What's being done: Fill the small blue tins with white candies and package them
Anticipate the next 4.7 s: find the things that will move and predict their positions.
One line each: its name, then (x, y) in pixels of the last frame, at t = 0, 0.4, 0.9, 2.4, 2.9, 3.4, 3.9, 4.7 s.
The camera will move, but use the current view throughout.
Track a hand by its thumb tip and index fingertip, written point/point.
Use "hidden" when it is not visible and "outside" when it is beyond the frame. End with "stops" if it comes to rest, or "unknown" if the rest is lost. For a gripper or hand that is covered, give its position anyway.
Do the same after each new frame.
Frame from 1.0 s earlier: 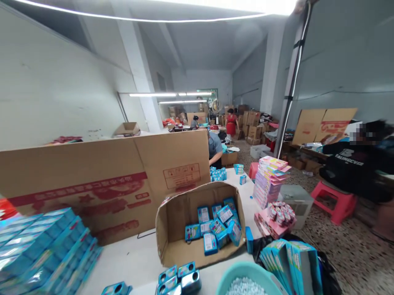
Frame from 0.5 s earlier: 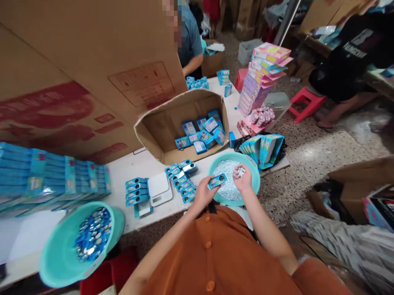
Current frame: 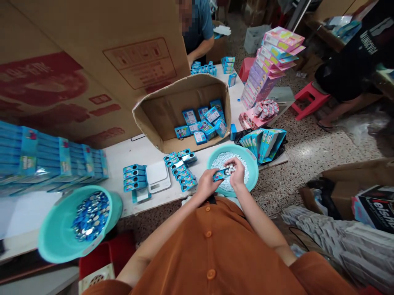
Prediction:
small blue tin: (221, 175) (223, 175) (227, 175) (135, 174) (129, 175) (127, 174) (123, 179) (122, 181)
left hand: (222, 180)/(220, 170) (224, 180)/(223, 171) (230, 178)/(229, 170) (141, 175)/(133, 171) (135, 177)/(127, 173) (132, 177)/(124, 173) (128, 182)/(121, 177) (126, 184)/(119, 179)
right hand: (234, 158)/(229, 163) (239, 158)/(233, 164) (242, 160)/(235, 164) (226, 176)/(223, 179) (160, 199)/(162, 188) (162, 195)/(164, 184) stops

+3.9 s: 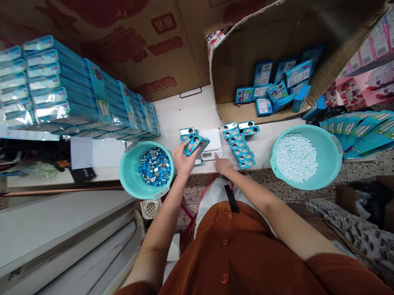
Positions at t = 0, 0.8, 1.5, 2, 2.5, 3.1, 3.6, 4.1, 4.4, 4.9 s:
small blue tin: (196, 145) (194, 147) (197, 145) (205, 142) (206, 142) (206, 142) (205, 142) (208, 140) (228, 146) (302, 166)
left hand: (198, 148)/(190, 141) (197, 150)/(188, 143) (199, 148)/(191, 141) (207, 144)/(203, 138) (207, 146)/(200, 135) (191, 152)/(186, 146) (203, 144)/(199, 133) (208, 143)/(205, 139) (229, 150)/(228, 141) (291, 170)/(306, 162)
right hand: (215, 163)/(216, 153) (214, 165)/(216, 153) (240, 174)/(237, 167) (284, 186)/(282, 177) (292, 192)/(291, 184) (282, 188)/(281, 180) (286, 195)/(286, 187) (290, 202)/(289, 194) (302, 188)/(294, 181) (304, 160)/(301, 156)

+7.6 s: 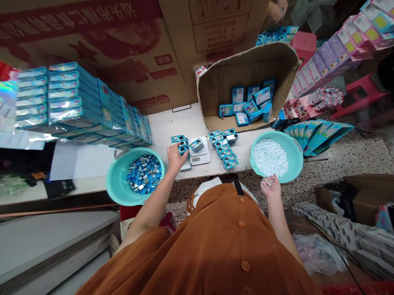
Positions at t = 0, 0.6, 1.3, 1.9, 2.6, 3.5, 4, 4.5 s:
small blue tin: (196, 146) (196, 146) (208, 141) (267, 152) (241, 143) (198, 144) stops
handful of white candies: (269, 182) (267, 182) (272, 178) (273, 163) hidden hidden hidden hidden
left hand: (188, 151)/(181, 143) (190, 152)/(185, 145) (210, 146)/(209, 137) (261, 155)/(268, 147) (242, 147)/(235, 140) (197, 147)/(195, 141) (193, 149)/(186, 140) (185, 153)/(178, 146)
right hand: (273, 174)/(273, 180) (271, 174)/(271, 180) (275, 170)/(274, 175) (276, 159)/(276, 159) (278, 158)/(275, 158) (269, 172)/(265, 173) (262, 175)/(262, 173) (261, 175)/(262, 173)

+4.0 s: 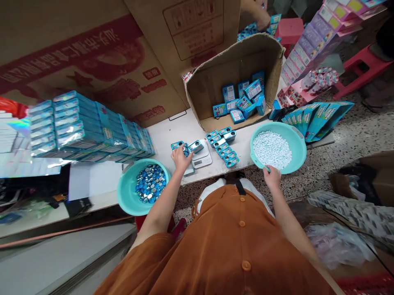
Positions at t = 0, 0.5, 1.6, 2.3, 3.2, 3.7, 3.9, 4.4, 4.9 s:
small blue tin: (196, 147) (196, 147) (233, 133) (263, 142) (266, 146) (267, 146) (265, 148) (201, 145) (198, 145)
left hand: (192, 152)/(184, 145) (184, 158)/(178, 152) (232, 137)/(230, 126) (259, 145)/(262, 138) (264, 150)/(266, 142) (264, 151)/(266, 142) (262, 152)/(264, 144) (202, 150)/(198, 143) (199, 148)/(195, 142)
right hand: (265, 168)/(265, 167) (264, 168)/(265, 166) (271, 163)/(267, 163) (285, 156)/(280, 157) (279, 158)/(274, 159) (276, 159)/(271, 160) (277, 161)/(272, 161) (272, 159)/(268, 160) (271, 165)/(268, 165)

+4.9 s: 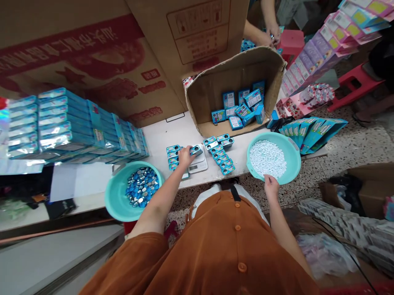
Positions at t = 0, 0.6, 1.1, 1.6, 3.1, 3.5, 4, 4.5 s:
small blue tin: (195, 151) (193, 153) (193, 153) (193, 160) (179, 170) stops
small blue tin: (228, 170) (228, 170) (228, 170) (228, 170) (228, 170) (228, 170) (229, 171) (217, 183)
left hand: (195, 155)/(192, 148) (185, 159)/(180, 148) (191, 157)/(186, 147) (191, 164)/(192, 157) (177, 173)/(176, 161) (212, 180)/(213, 171) (224, 177)/(226, 175) (222, 189)/(218, 189)
right hand: (266, 176)/(263, 176) (260, 175)/(259, 175) (262, 179)/(260, 178) (261, 179)/(259, 178) (259, 175)/(257, 175) (260, 174)/(258, 174) (265, 172)/(262, 173) (264, 167)/(261, 168)

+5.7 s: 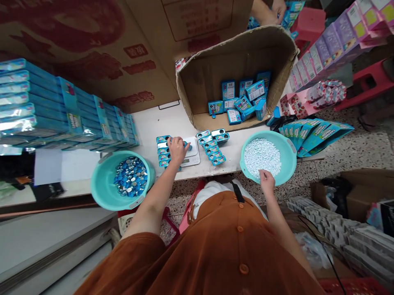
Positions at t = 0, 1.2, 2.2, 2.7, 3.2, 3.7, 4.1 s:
small blue tin: (186, 146) (182, 146) (195, 148) (257, 161) (255, 166) (245, 169) (192, 159)
left hand: (189, 144)/(186, 145) (186, 190)/(186, 190) (196, 153)/(192, 146) (251, 167)/(258, 159) (250, 169)/(256, 162) (245, 174)/(243, 165) (192, 163)/(190, 156)
right hand: (262, 171)/(259, 172) (251, 163)/(253, 160) (262, 161)/(258, 161) (265, 155)/(262, 152) (262, 159)/(261, 156) (264, 162)/(264, 161) (264, 165)/(261, 165)

